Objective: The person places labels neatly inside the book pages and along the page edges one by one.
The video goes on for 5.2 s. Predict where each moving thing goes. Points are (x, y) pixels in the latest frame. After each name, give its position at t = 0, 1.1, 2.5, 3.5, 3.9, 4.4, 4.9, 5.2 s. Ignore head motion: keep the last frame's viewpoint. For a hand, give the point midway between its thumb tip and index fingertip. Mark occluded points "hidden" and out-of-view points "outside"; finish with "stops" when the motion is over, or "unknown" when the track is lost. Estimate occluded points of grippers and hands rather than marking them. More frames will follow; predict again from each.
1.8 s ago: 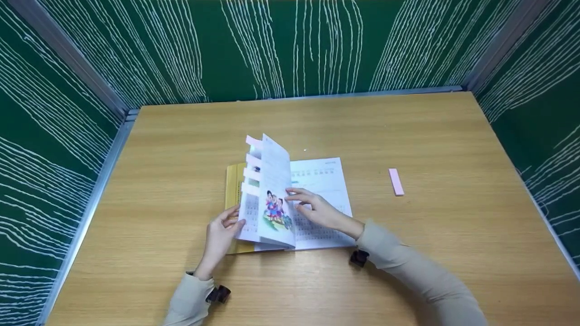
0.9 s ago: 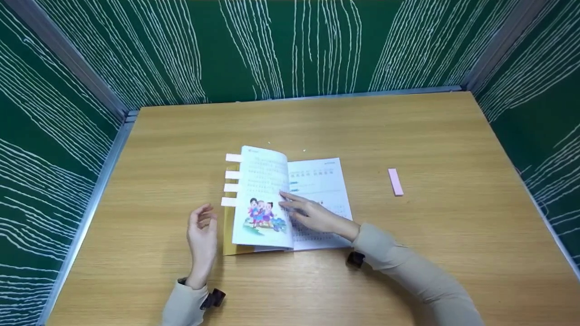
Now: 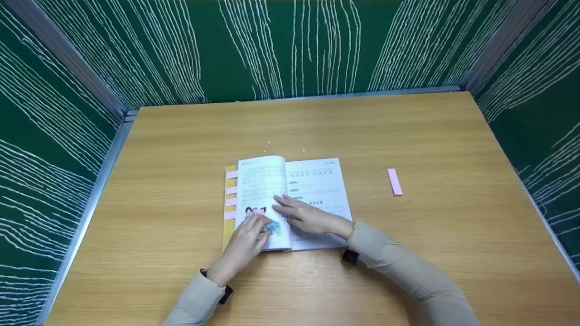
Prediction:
right hand: (291, 211) (297, 210) (382, 179) (408, 182) (407, 184) stops

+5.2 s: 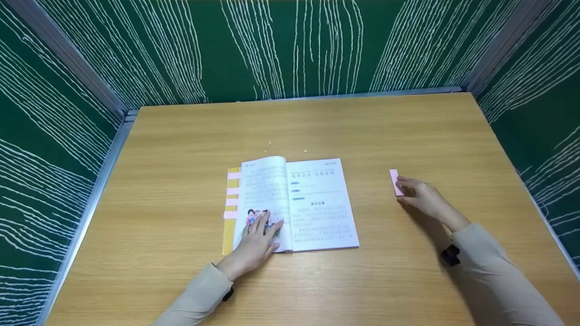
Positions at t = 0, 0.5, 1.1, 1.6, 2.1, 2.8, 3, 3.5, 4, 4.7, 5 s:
right hand: (408, 189) (409, 189) (410, 188) (410, 188) (410, 187) (412, 181) (412, 179) (414, 174) (419, 173) stops

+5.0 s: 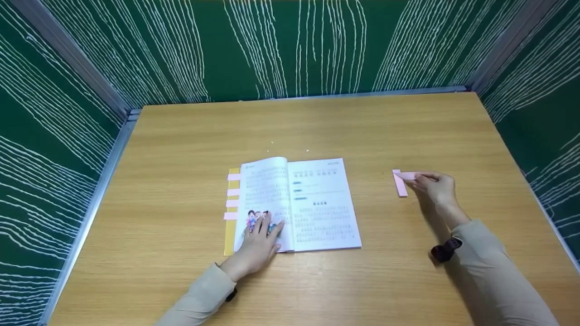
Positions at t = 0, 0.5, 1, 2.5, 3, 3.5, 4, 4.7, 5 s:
pink sticky label: (406, 176) (409, 175) (411, 173) (405, 166) (397, 168) (387, 169) (376, 173) (363, 169) (358, 170)
right hand: (427, 173) (428, 173) (434, 173) (429, 168) (419, 169) (412, 172) (402, 170) (387, 168) (381, 167)

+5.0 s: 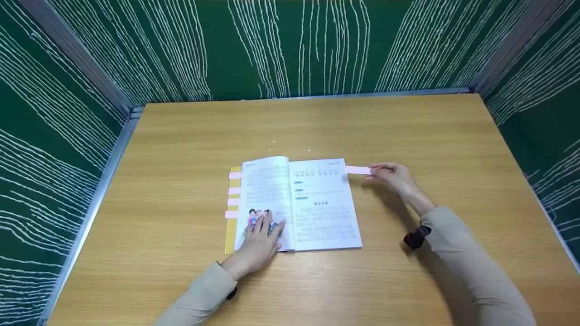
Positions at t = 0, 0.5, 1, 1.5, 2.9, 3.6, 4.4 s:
right hand: (382, 168) (374, 169) (371, 169) (370, 170) (367, 174) (353, 185) (347, 186)

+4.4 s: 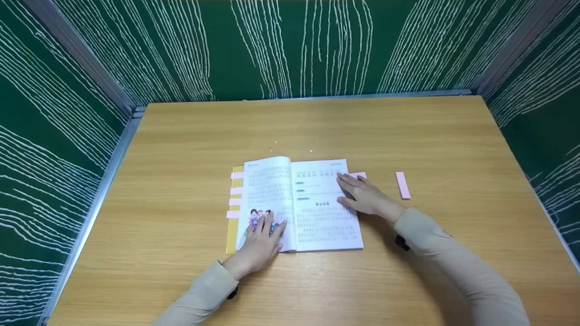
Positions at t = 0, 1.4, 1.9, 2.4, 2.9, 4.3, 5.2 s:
right hand: (349, 187) (365, 188) (393, 188) (408, 190) (414, 193) stops

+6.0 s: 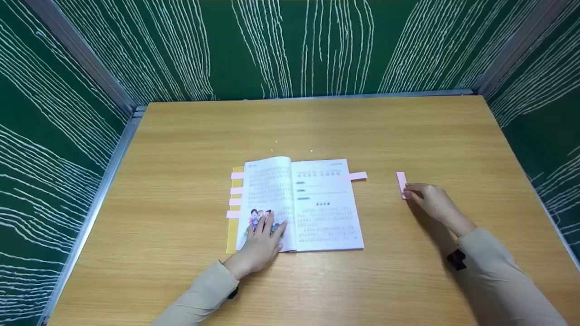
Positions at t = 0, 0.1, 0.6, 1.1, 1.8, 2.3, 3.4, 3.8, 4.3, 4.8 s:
pink sticky label: (402, 184) (402, 183) (402, 183) (402, 182) (403, 179) (405, 179) (409, 178) (410, 178) (411, 175) (421, 170)
right hand: (418, 189) (419, 188) (417, 186) (416, 181) (420, 176) (422, 176) (429, 175) (432, 174) (435, 173) (440, 170)

